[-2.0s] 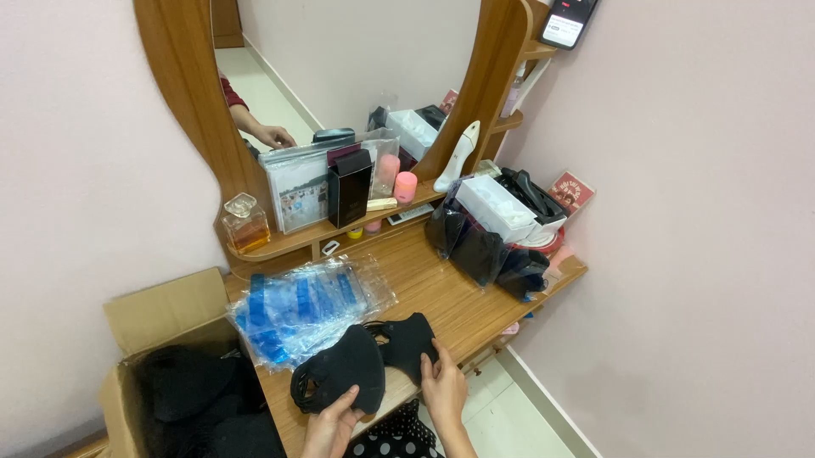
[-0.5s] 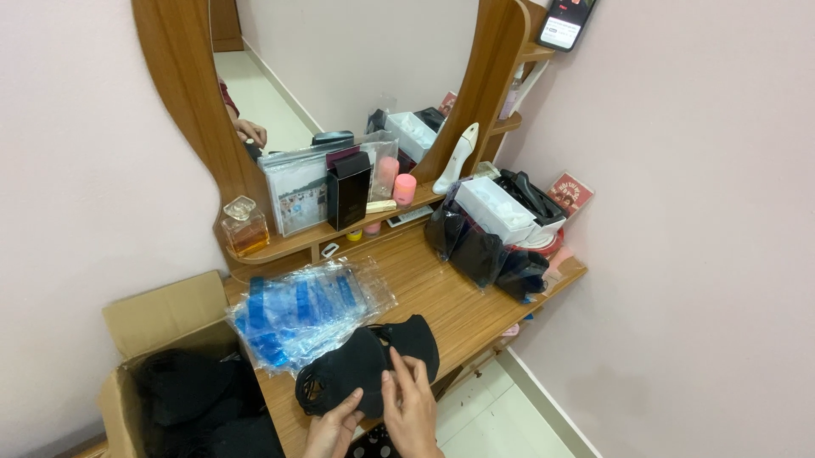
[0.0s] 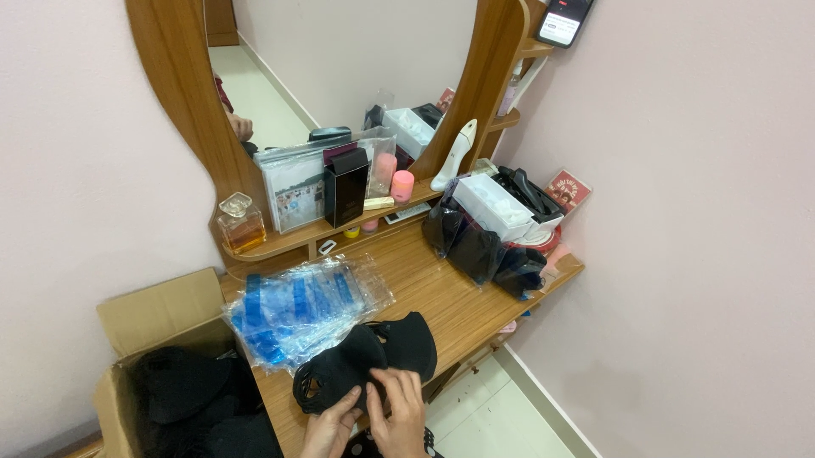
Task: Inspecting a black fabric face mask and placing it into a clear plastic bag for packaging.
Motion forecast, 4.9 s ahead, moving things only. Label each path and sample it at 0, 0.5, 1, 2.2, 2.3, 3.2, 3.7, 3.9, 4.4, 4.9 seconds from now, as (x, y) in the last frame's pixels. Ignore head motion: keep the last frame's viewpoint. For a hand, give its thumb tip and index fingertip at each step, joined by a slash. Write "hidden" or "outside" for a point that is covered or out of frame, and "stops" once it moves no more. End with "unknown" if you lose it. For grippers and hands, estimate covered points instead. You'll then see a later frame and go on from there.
black fabric face mask: (346, 368) (355, 366) (402, 339) stops
left hand: (360, 389)/(354, 376) (361, 388)/(350, 369) (346, 387)/(333, 363) (350, 386)/(337, 367) (351, 387)/(336, 367) (356, 390)/(346, 373) (359, 388)/(351, 370) stops
right hand: (369, 385)/(369, 371) (387, 371)/(389, 372) (425, 346)/(427, 345) (421, 350)/(427, 342) (420, 350)/(427, 342) (419, 354)/(412, 348) (387, 372)/(382, 350) (385, 376)/(383, 351) (377, 384)/(383, 362) (380, 380)/(381, 379)

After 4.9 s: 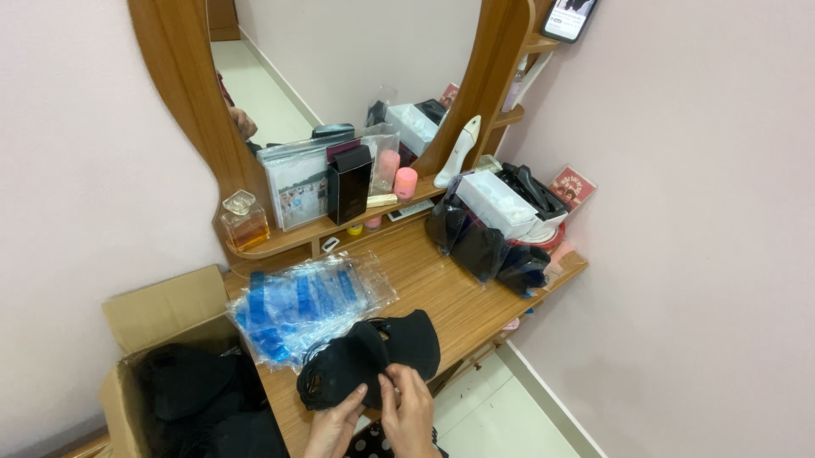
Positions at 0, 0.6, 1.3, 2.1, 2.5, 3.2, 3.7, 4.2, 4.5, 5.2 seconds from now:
black fabric face mask: (353, 361) (404, 337) (406, 340) (409, 338) (409, 338) (409, 338) (409, 338) hidden hidden hidden
black fabric face mask: hidden (341, 364) (346, 365) (348, 364) (348, 365) (347, 363) (351, 361) (403, 339) stops
right hand: (383, 377)/(384, 376) (427, 344)/(430, 342) (423, 351)/(430, 337) (417, 352)/(419, 338) (380, 358)/(377, 338) (371, 383)/(372, 377) (393, 379)/(387, 368) (425, 345)/(431, 336) (425, 349)/(435, 334) (423, 352)/(427, 339)

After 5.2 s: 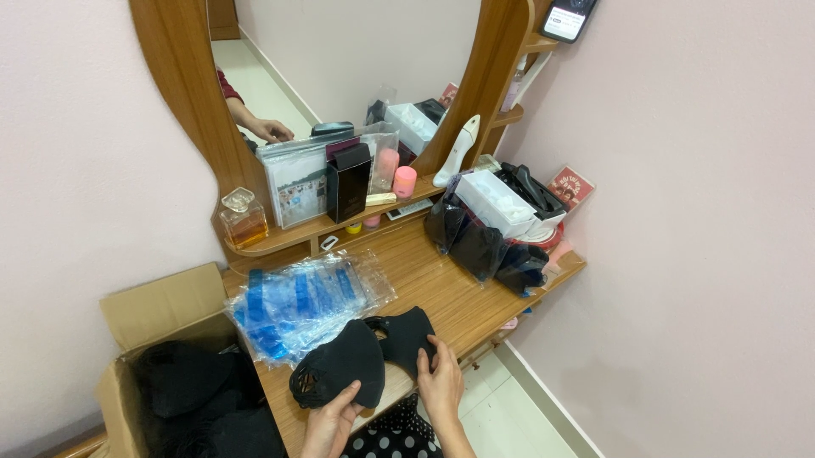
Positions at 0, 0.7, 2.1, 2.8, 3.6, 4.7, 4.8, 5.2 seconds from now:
black fabric face mask: (346, 364) (347, 363) (347, 361) (403, 331) (404, 338) (404, 337) (404, 337) (410, 335)
right hand: (422, 351)/(427, 338) (423, 351)/(427, 339) (372, 380)/(372, 375) (426, 345)/(424, 340) (424, 349)/(428, 336) (423, 350)/(423, 341) (425, 351)/(425, 341) (402, 358)/(394, 353)

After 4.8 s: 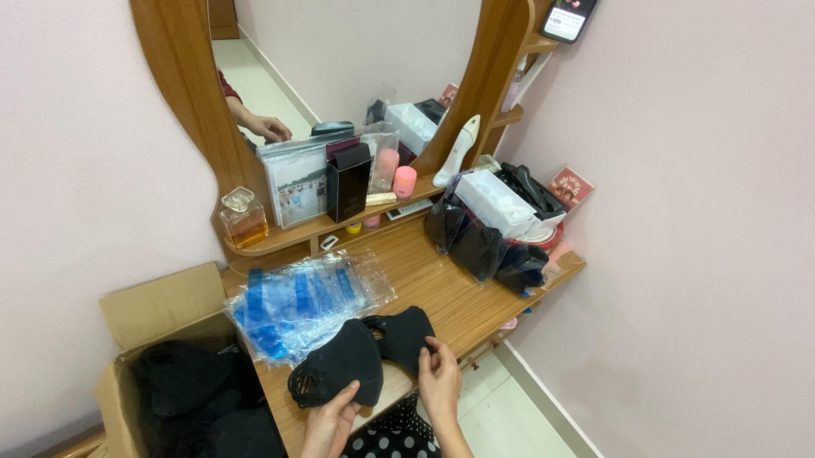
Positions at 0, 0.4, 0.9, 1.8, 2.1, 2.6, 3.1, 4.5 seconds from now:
black fabric face mask: (345, 363) (347, 363) (346, 363) (348, 361) (359, 350) (402, 338) (404, 338) (409, 337)
right hand: (425, 351)/(425, 340) (402, 358)/(394, 353) (383, 360)/(378, 342) (380, 374)/(380, 371) (397, 369)/(390, 362) (423, 345)/(430, 334) (423, 349)/(432, 334) (383, 361)/(383, 336)

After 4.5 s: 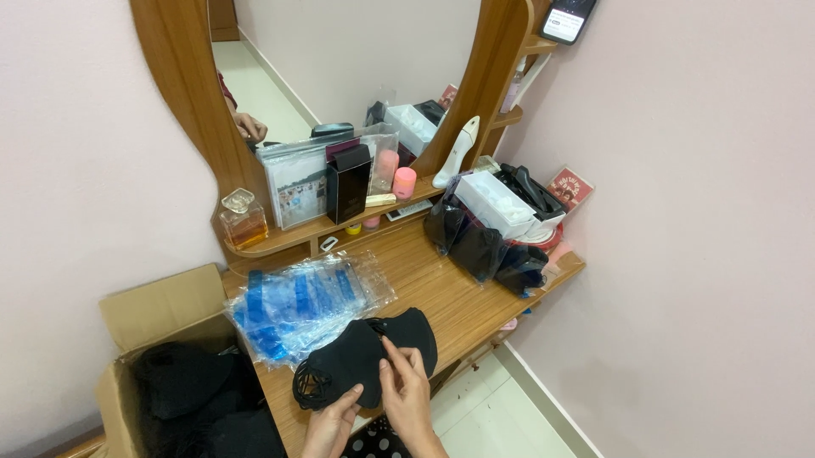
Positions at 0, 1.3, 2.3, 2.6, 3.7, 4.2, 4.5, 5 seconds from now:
black fabric face mask: (346, 364) (345, 360) (402, 340) (402, 340) (407, 336) stops
right hand: (383, 362)/(383, 337) (373, 376)/(374, 370) (422, 345)/(430, 331) (422, 349)/(429, 333) (416, 351)/(421, 334) (381, 364)/(381, 339) (373, 376)/(376, 346) (367, 381)/(365, 375)

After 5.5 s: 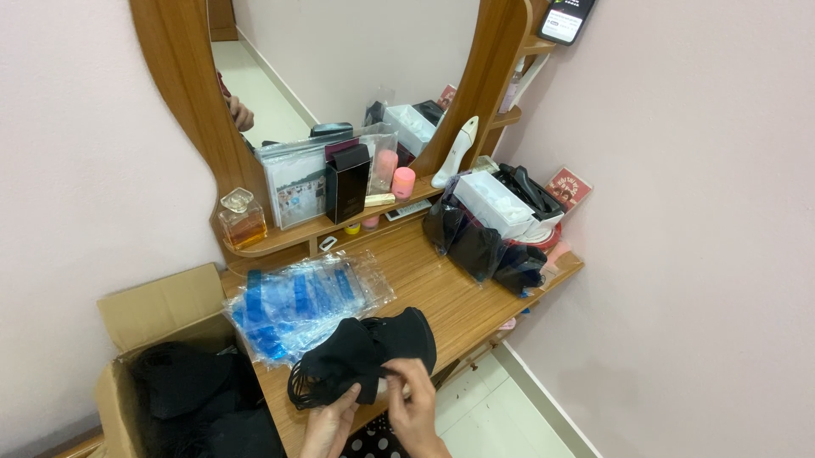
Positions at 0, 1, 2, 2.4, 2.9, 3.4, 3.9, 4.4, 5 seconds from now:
black fabric face mask: (352, 354) (398, 340) (399, 339) (400, 340) (401, 338) (407, 336) (407, 336) (407, 336) hidden
black fabric face mask: hidden (338, 362) (338, 362) (339, 362) (344, 363) (345, 364) (343, 363) (343, 357) (390, 343)
right hand: (391, 373)/(383, 366) (420, 350)/(425, 332) (417, 350)/(422, 334) (417, 350)/(421, 335) (423, 349)/(425, 333) (382, 352)/(376, 334) (371, 373)/(374, 365) (367, 381)/(366, 378) (412, 354)/(411, 349)

